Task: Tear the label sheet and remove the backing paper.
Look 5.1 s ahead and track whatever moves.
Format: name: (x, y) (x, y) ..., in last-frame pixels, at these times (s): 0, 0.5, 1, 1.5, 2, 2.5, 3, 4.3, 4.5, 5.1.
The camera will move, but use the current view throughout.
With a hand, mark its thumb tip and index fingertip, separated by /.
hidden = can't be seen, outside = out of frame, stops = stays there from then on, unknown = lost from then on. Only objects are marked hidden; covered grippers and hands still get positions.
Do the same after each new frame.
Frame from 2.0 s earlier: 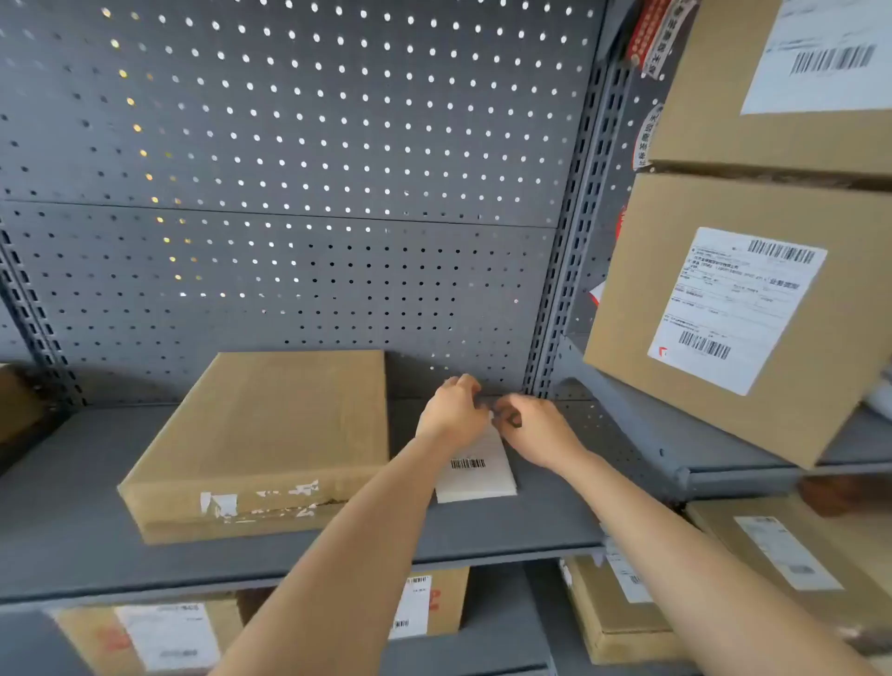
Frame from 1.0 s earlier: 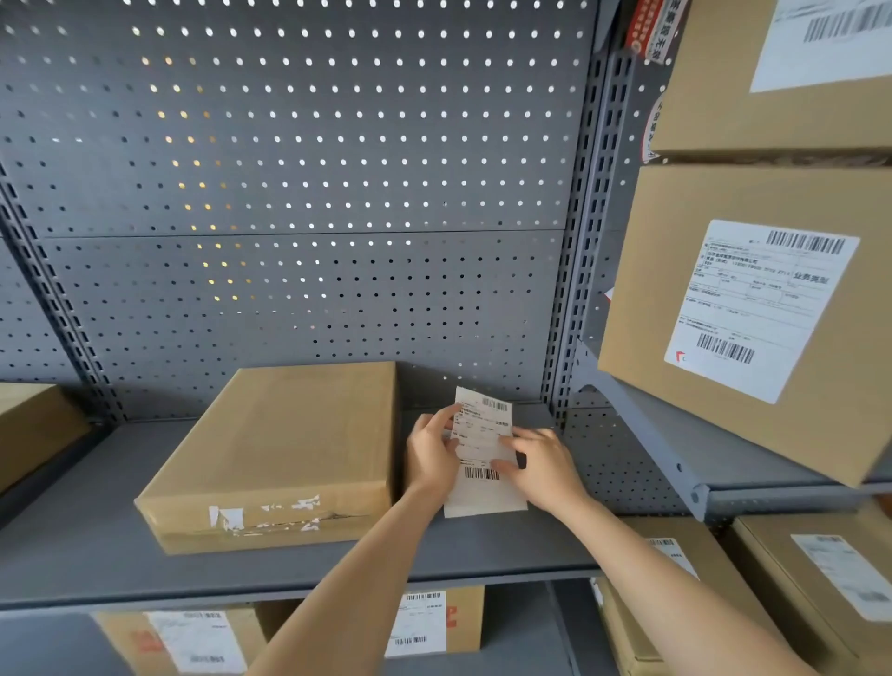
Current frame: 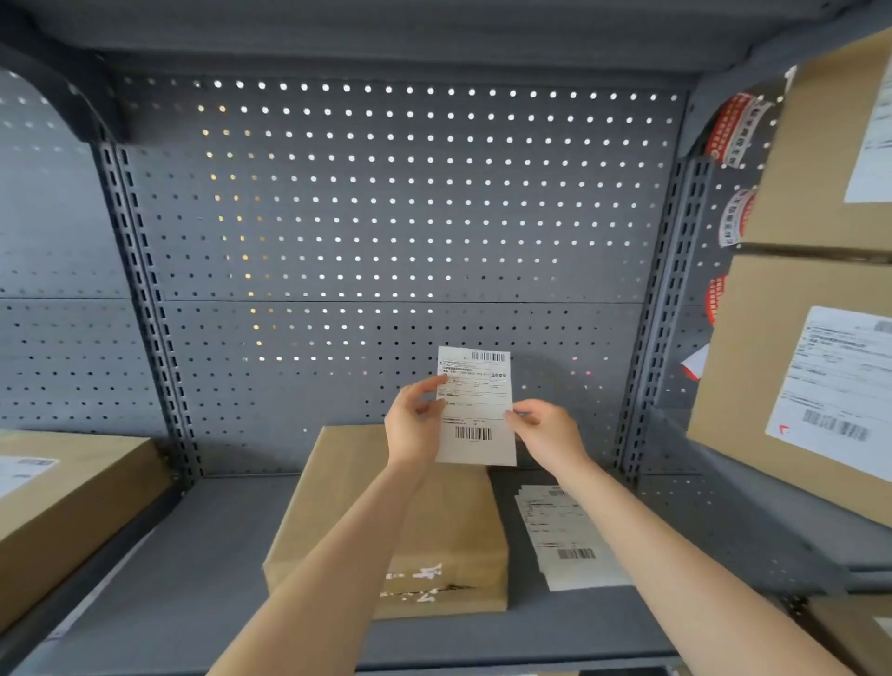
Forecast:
white printed shipping label: (475, 406) (370, 416) (370, 400) (368, 400) (369, 402) (367, 403) (369, 402) (373, 398) (374, 395) (377, 390)
left hand: (434, 401)/(446, 378) (329, 415)/(338, 392) (410, 443)/(406, 410) (403, 429)/(401, 413) (402, 430)/(403, 430) (401, 433)/(407, 429) (403, 433)/(404, 431) (383, 420)/(390, 428) (370, 413)/(377, 419) (408, 427)/(401, 420)
right hand: (507, 413)/(505, 409) (408, 448)/(406, 444) (417, 443)/(404, 433) (413, 434)/(404, 431) (408, 435)/(402, 438) (408, 433)/(403, 436) (409, 431)/(403, 435) (417, 432)/(411, 435) (431, 427)/(424, 431) (401, 420)/(401, 426)

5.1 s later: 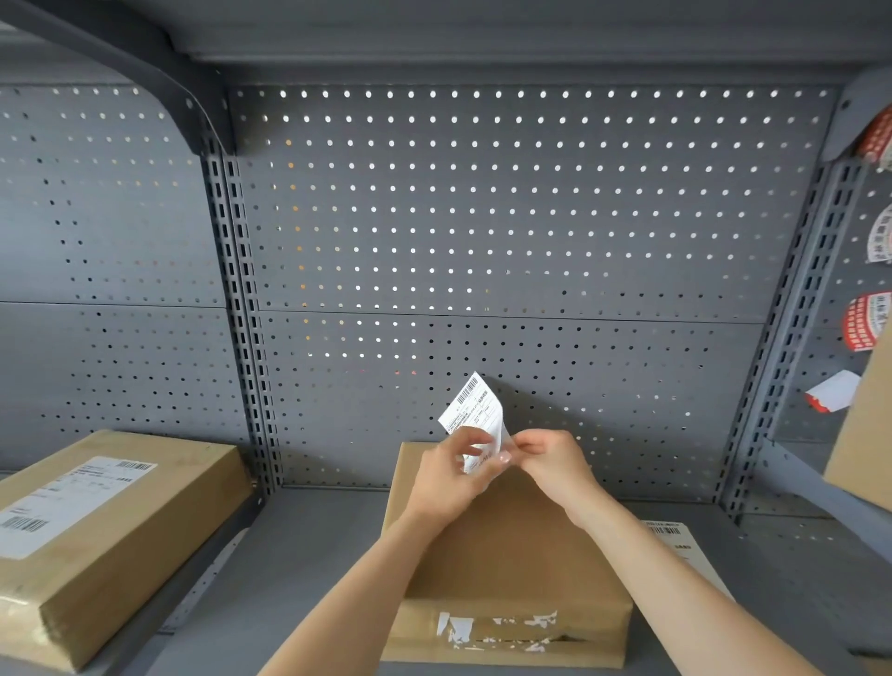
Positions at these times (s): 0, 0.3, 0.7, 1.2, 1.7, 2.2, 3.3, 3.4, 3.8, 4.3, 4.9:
white printed shipping label: (471, 411) (474, 407) (486, 447) (483, 458) (495, 456) (450, 445) (568, 446) (570, 446) (559, 436) (497, 437) (498, 411)
translucent white backing paper: (499, 443) (498, 458) (521, 457) (558, 476) (607, 470) (669, 467) (645, 538) (647, 547) (662, 606) stops
left hand: (510, 454)/(496, 444) (482, 449)/(484, 449) (461, 439)/(465, 444) (431, 447)/(439, 456) (430, 450)/(439, 449) (392, 455)/(404, 457) (512, 452)/(515, 462) (514, 452)/(516, 462) (503, 443)/(507, 455) (458, 442)/(464, 437) (467, 459)/(477, 444)
right hand: (497, 444)/(495, 450) (512, 449)/(508, 454) (544, 455)/(542, 467) (600, 461)/(603, 475) (646, 457)/(646, 456) (671, 453)/(676, 458) (640, 521)/(654, 536) (625, 521)/(639, 519) (594, 461)/(602, 466) (478, 411)/(480, 429) (492, 428)/(483, 429)

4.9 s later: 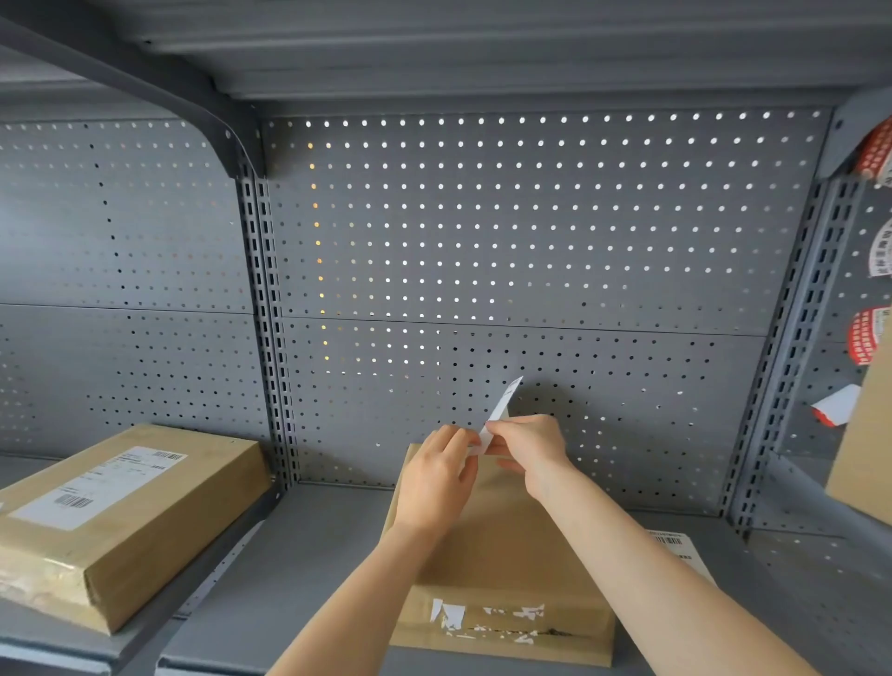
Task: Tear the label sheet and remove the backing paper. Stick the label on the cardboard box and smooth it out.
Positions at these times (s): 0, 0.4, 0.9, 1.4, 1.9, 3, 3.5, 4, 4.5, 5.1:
white printed shipping label: (498, 414) (498, 421) (489, 417) (486, 436) (487, 476) (489, 488) (489, 483) (489, 484) (489, 487) (489, 493)
left hand: (466, 459)/(475, 444) (493, 464)/(468, 438) (458, 432)/(464, 437) (462, 460)/(459, 440) (465, 498)/(453, 466) (468, 529)/(450, 490) (470, 519)/(458, 461) (470, 512)/(458, 457) (467, 502)/(460, 453) (465, 487)/(458, 447)
right hand: (492, 431)/(483, 431) (509, 419)/(513, 431) (513, 420)/(507, 426) (516, 446)/(513, 444) (517, 504)/(515, 486) (513, 532)/(521, 513) (510, 524)/(517, 491) (506, 518)/(521, 487) (506, 504)/(517, 478) (505, 481)/(516, 464)

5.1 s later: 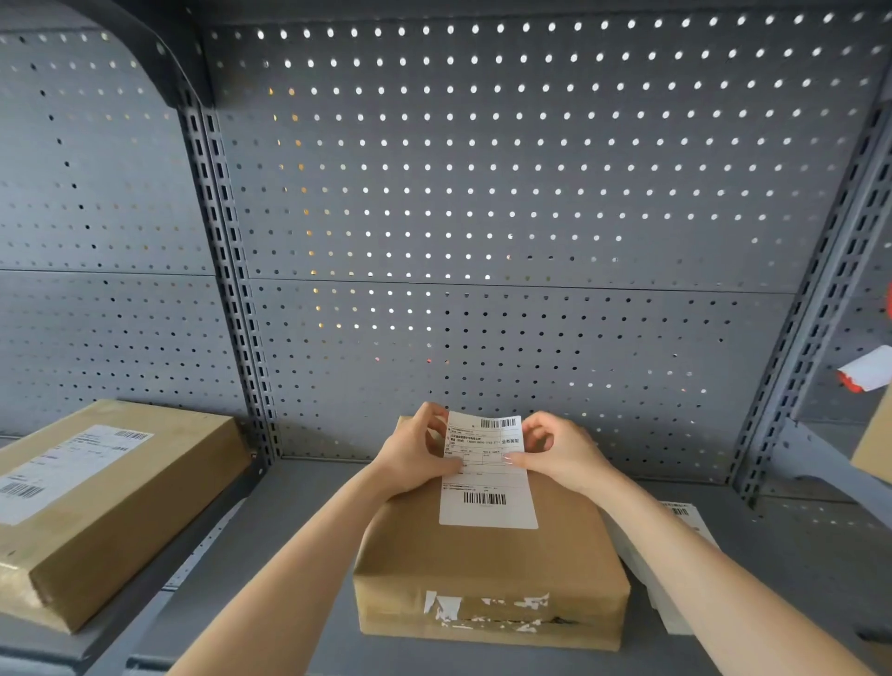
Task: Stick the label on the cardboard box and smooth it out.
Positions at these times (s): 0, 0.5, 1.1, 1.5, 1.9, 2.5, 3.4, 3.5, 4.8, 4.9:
left hand: (460, 463)/(452, 420) (457, 453)/(451, 421) (453, 438)/(452, 428) (452, 429)/(451, 429) (447, 417)/(446, 419) (463, 457)/(465, 427) (463, 476)/(462, 439) (458, 475)/(458, 439) (417, 500)/(418, 458) (416, 495)/(417, 454)
right hand: (504, 456)/(515, 437) (502, 448)/(513, 433) (501, 445)/(512, 435) (506, 429)/(511, 434) (519, 430)/(512, 427) (490, 461)/(486, 428) (504, 478)/(505, 439) (513, 478)/(514, 442) (537, 501)/(536, 459) (517, 504)/(513, 459)

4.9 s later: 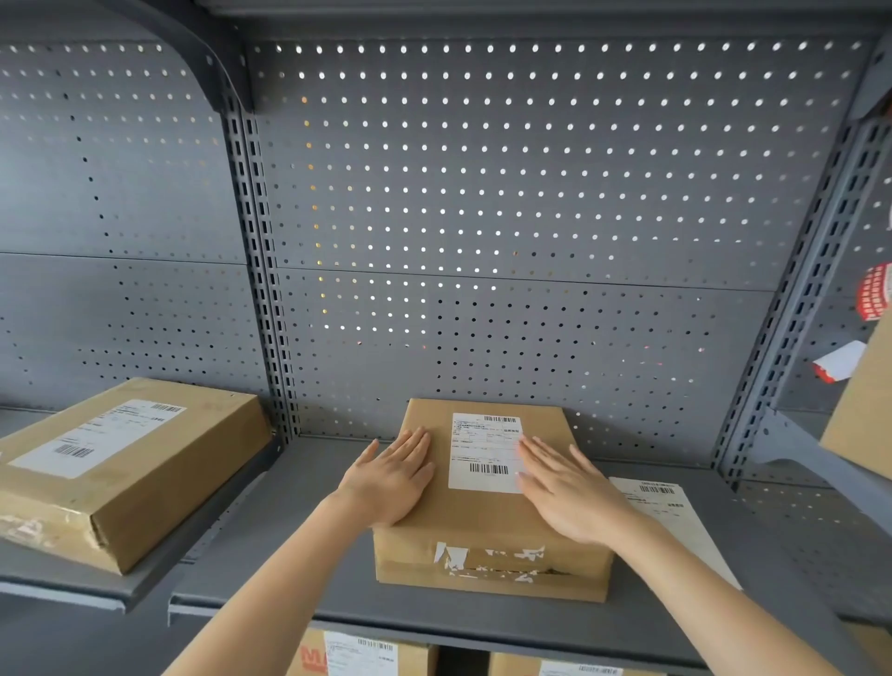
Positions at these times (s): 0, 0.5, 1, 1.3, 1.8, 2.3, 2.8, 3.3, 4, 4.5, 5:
left hand: (426, 464)/(427, 430) (427, 454)/(426, 422) (429, 453)/(427, 421) (430, 452)/(428, 420) (431, 451)/(427, 420) (431, 451)/(427, 419) (512, 466)/(515, 428) (494, 444)/(501, 416) (450, 435)/(445, 406) (472, 467)/(469, 428) (456, 469)/(455, 432)
right hand: (518, 472)/(514, 435) (446, 481)/(439, 443) (449, 467)/(439, 434) (449, 451)/(441, 420) (475, 432)/(478, 403) (528, 443)/(534, 414) (534, 448)/(537, 416) (532, 450)/(536, 417) (531, 447)/(534, 414) (507, 469)/(512, 431) (516, 476)/(520, 438)

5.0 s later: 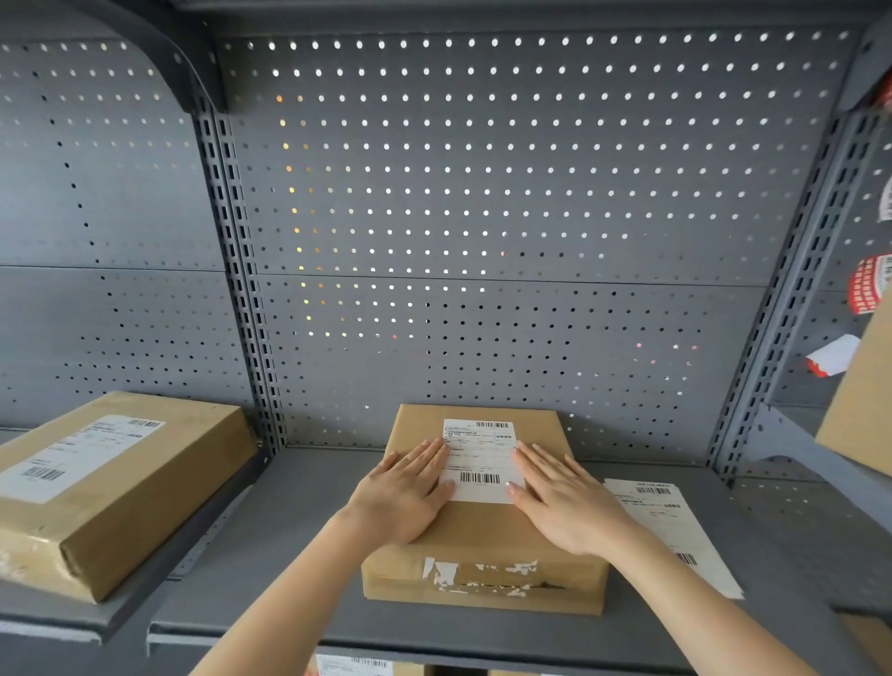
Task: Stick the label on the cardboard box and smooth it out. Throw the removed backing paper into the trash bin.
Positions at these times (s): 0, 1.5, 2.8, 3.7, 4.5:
translucent white backing paper: hidden (626, 526) (548, 427) outside outside
left hand: (448, 479)/(446, 440) (607, 477)/(598, 437) (505, 401)/(510, 371) outside outside
right hand: (509, 483)/(513, 443) (634, 499)/(648, 489) (580, 415)/(578, 416) outside outside

